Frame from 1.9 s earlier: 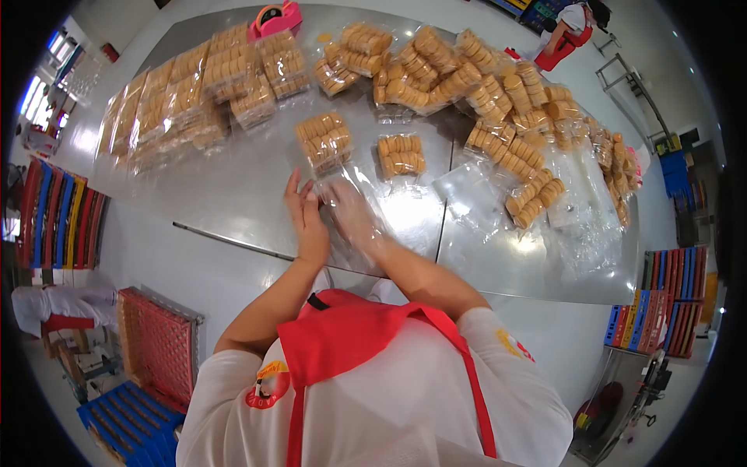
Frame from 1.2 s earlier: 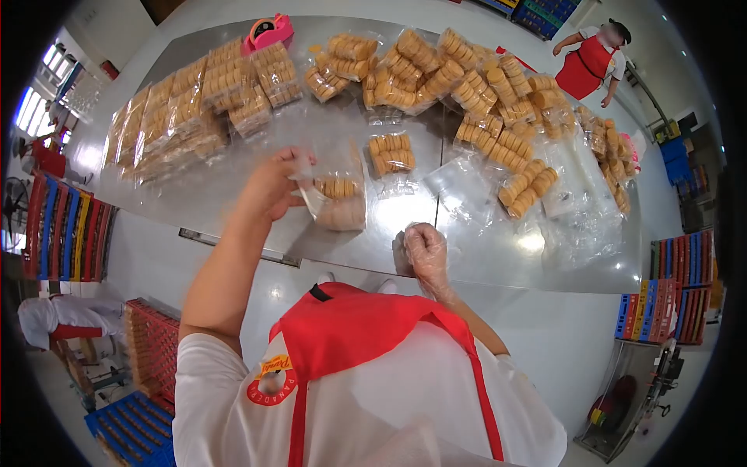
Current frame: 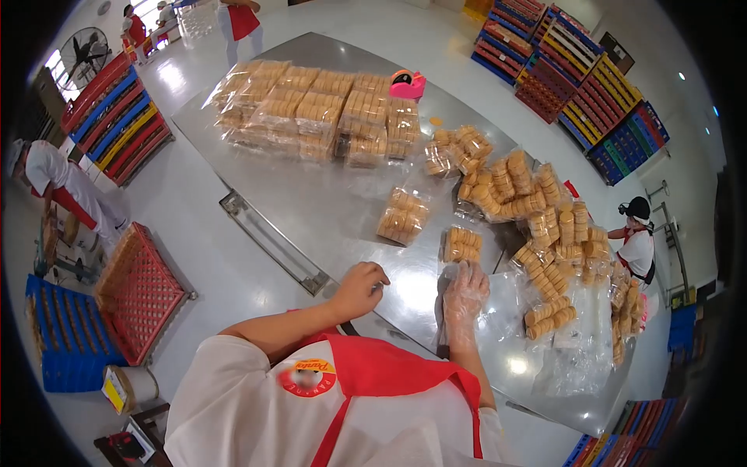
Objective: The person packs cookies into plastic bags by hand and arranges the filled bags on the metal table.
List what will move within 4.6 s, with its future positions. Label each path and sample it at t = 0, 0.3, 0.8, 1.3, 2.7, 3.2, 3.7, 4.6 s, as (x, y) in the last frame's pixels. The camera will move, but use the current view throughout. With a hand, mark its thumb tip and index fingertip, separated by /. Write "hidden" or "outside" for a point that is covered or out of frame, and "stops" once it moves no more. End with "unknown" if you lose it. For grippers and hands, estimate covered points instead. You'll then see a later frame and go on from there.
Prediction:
small wrapped cookie pack: (463, 245) (454, 265) (437, 309) (440, 308) (400, 342) (401, 341) (414, 312) (453, 129)
left hand: (378, 289)/(384, 282) (431, 285)/(438, 262) (434, 300)/(435, 294) (442, 284)/(439, 283) (395, 316)/(402, 318) (406, 334)/(392, 324) (410, 321)/(404, 307) (411, 152)/(414, 153)
right hand: (459, 281)/(463, 267) (469, 270)/(467, 264) (457, 308)/(461, 308) (469, 296)/(470, 297) (424, 321)/(416, 320) (428, 325)/(408, 329) (458, 321)/(425, 300) (459, 128)/(455, 102)

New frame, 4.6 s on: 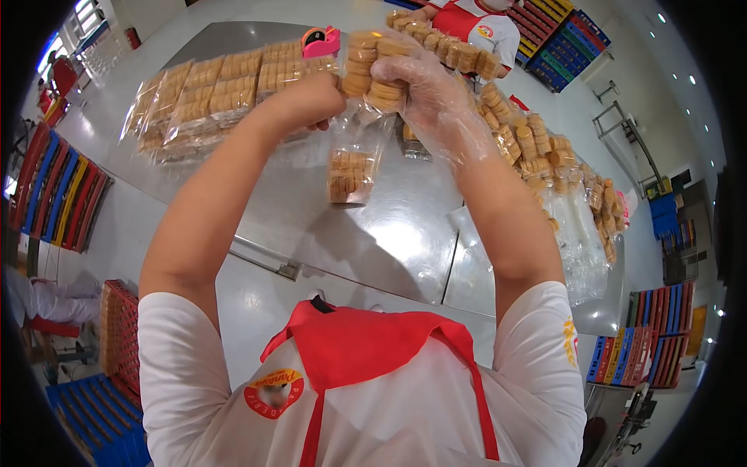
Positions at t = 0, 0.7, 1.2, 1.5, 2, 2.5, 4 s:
large clear bag of cookie packs: (353, 167) (358, 171) (375, 173) (403, 194) (374, 183) stops
small wrapped cookie pack: (376, 70) (395, 81) (423, 163) (410, 176) (394, 191) (383, 202) (383, 202)
small wrapped cookie pack: (502, 182) (502, 182) (502, 182) (502, 182) (502, 182) (502, 182) (435, 259)
left hand: (337, 108)/(341, 108) (350, 115)/(364, 102) (393, 146)/(422, 101) (402, 178)/(431, 128) (383, 262)/(407, 240) (333, 236)/(341, 216) (441, 252)/(433, 221)
right hand: (381, 67)/(370, 40) (414, 85)/(379, 44) (420, 177)/(405, 150) (397, 196)/(381, 180) (366, 208)/(359, 184) (445, 264)/(448, 247) (472, 235)/(468, 228)

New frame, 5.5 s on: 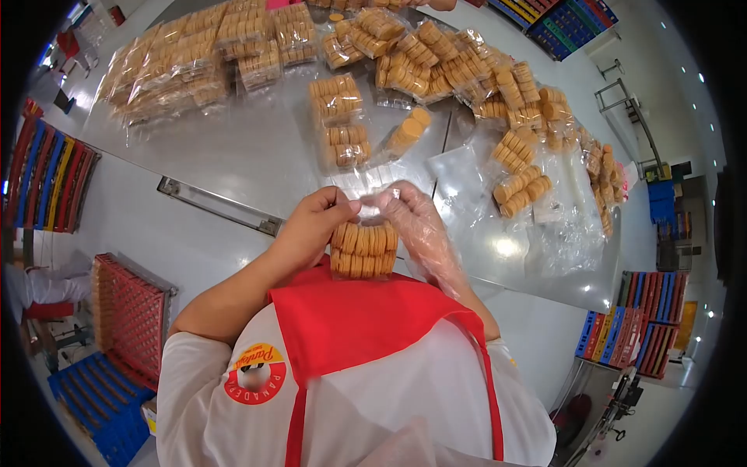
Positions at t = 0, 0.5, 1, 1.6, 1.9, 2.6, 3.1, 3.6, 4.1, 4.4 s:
large clear bag of cookie packs: (342, 124) (342, 124) (342, 124) (342, 124) (342, 124) (347, 124) (360, 141) (375, 161) (373, 162) (362, 154)
small wrapped cookie pack: (347, 145) (347, 145) (347, 145) (347, 145) (347, 145) (351, 146) (367, 157) (378, 174) (372, 160) (362, 152)
small wrapped cookie pack: (363, 250) (358, 260) (357, 261) (388, 199) (429, 210) (383, 227) (402, 176) (397, 185) (382, 185) (372, 178)
left hand: (355, 200)/(352, 207) (339, 221)/(331, 222) (349, 241)/(342, 235) (374, 184)/(382, 200) (400, 214)/(379, 203) (364, 206)/(377, 187) (398, 220)/(413, 194) (414, 243)/(440, 198) (408, 258)/(430, 225) (395, 251)/(418, 226)
right hand: (382, 194)/(380, 205) (375, 212)/(369, 211) (373, 237)/(365, 233) (453, 218)/(409, 155) (453, 215)/(429, 184) (392, 217)/(377, 198) (416, 198)/(406, 177) (406, 209)/(415, 186) (390, 207)/(380, 200) (364, 192)/(363, 184)

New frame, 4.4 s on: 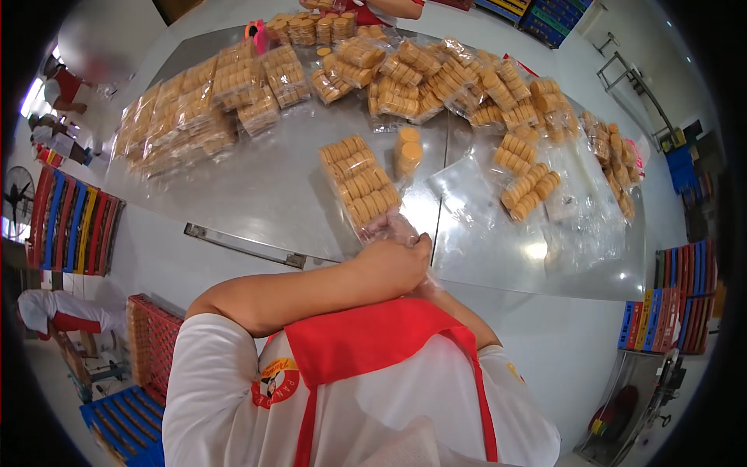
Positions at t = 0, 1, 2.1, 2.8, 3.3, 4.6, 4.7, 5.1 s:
large clear bag of cookie packs: (361, 183) (326, 147) (350, 234) (359, 222) (330, 141) (321, 216) (321, 219) (284, 213)
left hand: (401, 272)/(421, 245) (377, 202)/(400, 164) (354, 137)/(367, 135) (353, 168)/(401, 138) (379, 212)/(408, 169) (316, 176)/(327, 152) (321, 180)/(334, 144) (351, 203)/(367, 158)
right hand: (367, 219)/(367, 211) (351, 224)/(355, 204) (352, 205)/(361, 198) (378, 199)/(385, 203) (366, 145)/(345, 142) (324, 178)/(325, 181) (321, 169)/(320, 173) (333, 197)/(327, 197)

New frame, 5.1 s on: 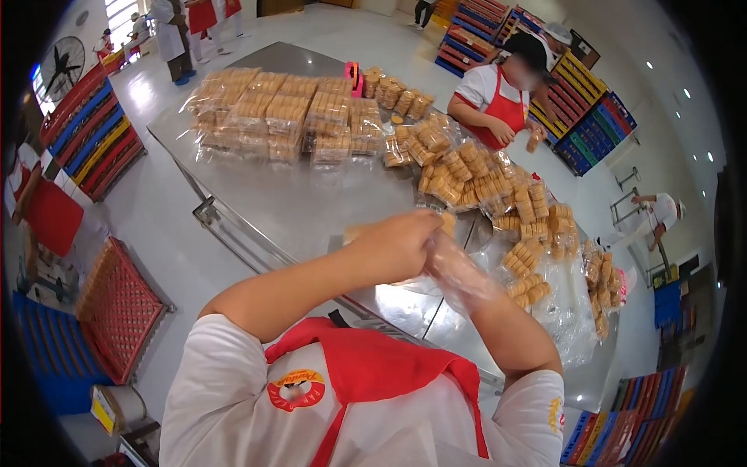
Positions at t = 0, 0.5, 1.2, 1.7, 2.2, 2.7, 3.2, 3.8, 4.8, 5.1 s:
large clear bag of cookie packs: (362, 237) (192, 222) (175, 90) (188, 97) (208, 90) stops
empty clear plastic bag: hidden hidden hidden hidden hidden (487, 280) (477, 276) (479, 274) (469, 266) (446, 266)
left hand: (417, 250)/(437, 223) (155, 200)/(190, 168) (163, 102)/(170, 87) (181, 111)/(180, 108) (172, 104)/(168, 101) (469, 279)/(475, 273) (487, 290)/(485, 267) (482, 273)/(479, 273) (408, 279)/(406, 274) (443, 223)/(438, 226)
right hand: (406, 241)/(396, 239) (388, 240)/(386, 241) (365, 205)/(362, 207) (362, 209)/(363, 210) (419, 265)/(415, 265) (403, 287)/(406, 283) (404, 289)/(403, 278) (410, 282)/(409, 271) (497, 258)/(490, 251) (468, 252)/(467, 250)

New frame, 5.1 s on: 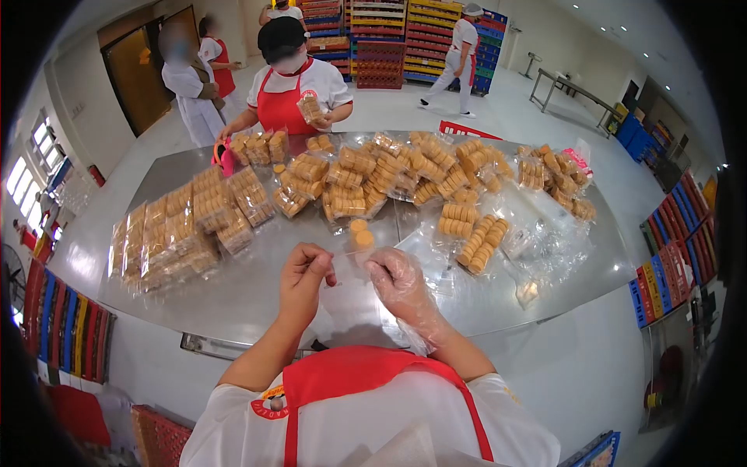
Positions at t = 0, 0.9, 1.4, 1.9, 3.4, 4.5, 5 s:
empty clear plastic bag: (354, 292) (349, 321) (327, 321) (330, 320) (332, 324) (364, 284) (347, 296)
left hand: (325, 258)/(327, 261) (333, 322)/(337, 314) (305, 275)/(308, 299) (314, 278)/(316, 301) (318, 305)/(321, 305) (403, 346)/(427, 325) (306, 245)/(309, 252)
right hand: (369, 266)/(368, 263) (349, 287)/(361, 267) (328, 306)/(337, 307) (342, 300)/(346, 300) (331, 305)/(337, 269) (331, 266)/(333, 237) (326, 322)/(331, 257)

